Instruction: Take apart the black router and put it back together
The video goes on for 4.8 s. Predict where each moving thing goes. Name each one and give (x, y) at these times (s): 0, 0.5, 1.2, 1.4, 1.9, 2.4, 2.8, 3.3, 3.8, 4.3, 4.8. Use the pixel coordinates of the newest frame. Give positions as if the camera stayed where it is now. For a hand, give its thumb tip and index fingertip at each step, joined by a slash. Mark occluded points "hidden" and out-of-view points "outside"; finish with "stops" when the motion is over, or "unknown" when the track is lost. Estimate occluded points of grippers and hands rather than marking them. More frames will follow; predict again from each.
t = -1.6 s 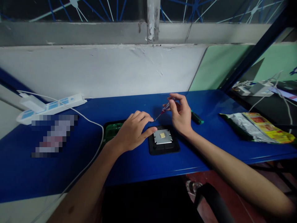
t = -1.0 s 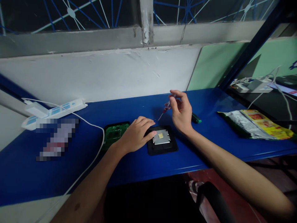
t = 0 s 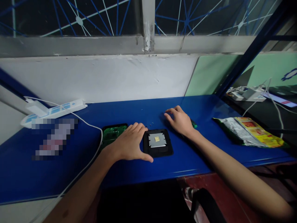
notched metal plate with yellow pad: (157, 140) (156, 140) (157, 137) (156, 134) (155, 131) (154, 128) (153, 126) (153, 126) (154, 128) (155, 131) (156, 131)
left hand: (153, 163)/(149, 133) (152, 162)/(148, 135) (153, 163)/(148, 136) (155, 153)/(148, 130) (153, 140)/(151, 125) (153, 135)/(151, 122) (151, 133)/(148, 120) (151, 132)/(148, 120) (151, 133)/(149, 121) (159, 137)/(152, 126) (160, 140)/(154, 124)
right hand: (165, 114)/(166, 113) (160, 153)/(157, 134) (160, 146)/(159, 132) (159, 143)/(158, 129) (157, 140)/(155, 124) (156, 140)/(155, 121) (157, 135)/(156, 119) (157, 134)/(156, 119) (156, 139)/(156, 121) (155, 148)/(152, 123) (154, 144)/(150, 124)

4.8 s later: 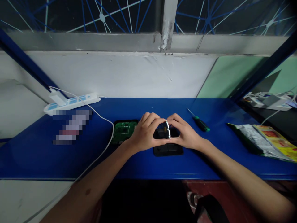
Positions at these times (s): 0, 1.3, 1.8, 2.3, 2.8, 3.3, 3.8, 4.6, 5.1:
left hand: (172, 139)/(166, 123) (164, 132)/(157, 119) (164, 133)/(157, 119) (162, 134)/(160, 120) (170, 139)/(164, 126) (174, 145)/(169, 124) (171, 140)/(166, 123) (166, 134)/(163, 121) (163, 133)/(160, 122)
right hand: (164, 142)/(161, 123) (169, 134)/(167, 117) (168, 135)/(167, 117) (167, 140)/(168, 122) (165, 146)/(165, 121) (162, 145)/(162, 128) (163, 139)/(163, 124) (167, 135)/(165, 120) (167, 135)/(165, 120)

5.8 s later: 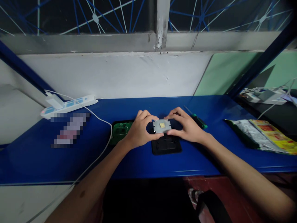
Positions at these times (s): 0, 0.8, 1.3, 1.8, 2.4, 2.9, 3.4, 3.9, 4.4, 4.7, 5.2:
small screwdriver with clear purple and red handle: hidden (175, 116) (175, 116) (176, 116) (180, 111) (171, 114) (177, 113) (180, 115) stops
notched metal plate with yellow pad: (162, 126) (166, 138) stops
left hand: (161, 133)/(159, 121) (165, 146)/(160, 135) (165, 146)/(160, 135) (166, 145)/(160, 135) (152, 122)/(155, 122) (149, 124)/(156, 124) (153, 126)/(159, 126) (168, 140)/(166, 133) (168, 141)/(165, 132) (167, 141)/(165, 133) (170, 146)/(170, 134)
right hand: (167, 132)/(165, 119) (173, 116)/(173, 111) (172, 118)/(174, 112) (175, 119)/(174, 113) (183, 105)/(184, 97) (175, 112)/(177, 106) (182, 105)/(183, 100) stops

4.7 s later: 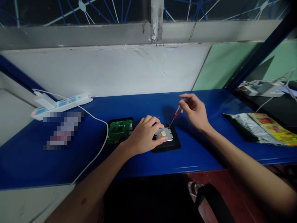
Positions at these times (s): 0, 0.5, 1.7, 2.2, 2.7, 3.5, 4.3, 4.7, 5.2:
left hand: (165, 138)/(163, 130) (169, 143)/(168, 131) (170, 139)/(170, 131) (169, 139)/(170, 131) (169, 139)/(169, 131) (169, 146)/(165, 129) (165, 158)/(164, 130) stops
right hand: (179, 102)/(179, 97) (179, 102)/(179, 98) (180, 101)/(180, 97) (180, 101)/(180, 97) (180, 103)/(178, 95) (182, 107)/(178, 100) (178, 112)/(173, 98) (174, 115)/(174, 99) (175, 112)/(174, 97)

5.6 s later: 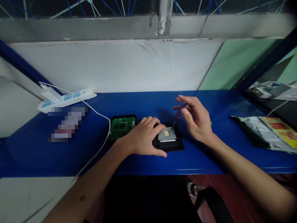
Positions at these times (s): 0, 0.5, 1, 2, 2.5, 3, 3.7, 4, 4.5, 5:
right hand: (182, 111)/(179, 97) (181, 112)/(181, 95) (184, 110)/(184, 92) (182, 110)/(182, 95) (183, 110)/(180, 95) (182, 112)/(178, 97) (183, 111)/(180, 95) (180, 112)/(177, 100) (185, 110)/(181, 95) (187, 110)/(181, 95)

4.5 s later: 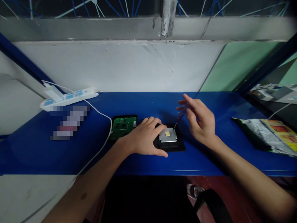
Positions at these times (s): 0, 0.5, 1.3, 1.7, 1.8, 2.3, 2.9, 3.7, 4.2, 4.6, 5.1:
small screwdriver with clear purple and red handle: (181, 114) (181, 114) (181, 114) (181, 115) (181, 115) (180, 115) (179, 112) (171, 112) (170, 113) (170, 113) (176, 110)
right hand: (187, 111)/(183, 96) (189, 111)/(183, 96) (188, 112)/(184, 95) (183, 112)/(180, 101) (186, 111)/(181, 99) (182, 109)/(182, 101) (181, 112)/(183, 101) (176, 110)/(180, 104) (176, 110)/(180, 104) (176, 110)/(180, 104) (183, 105)/(187, 99)

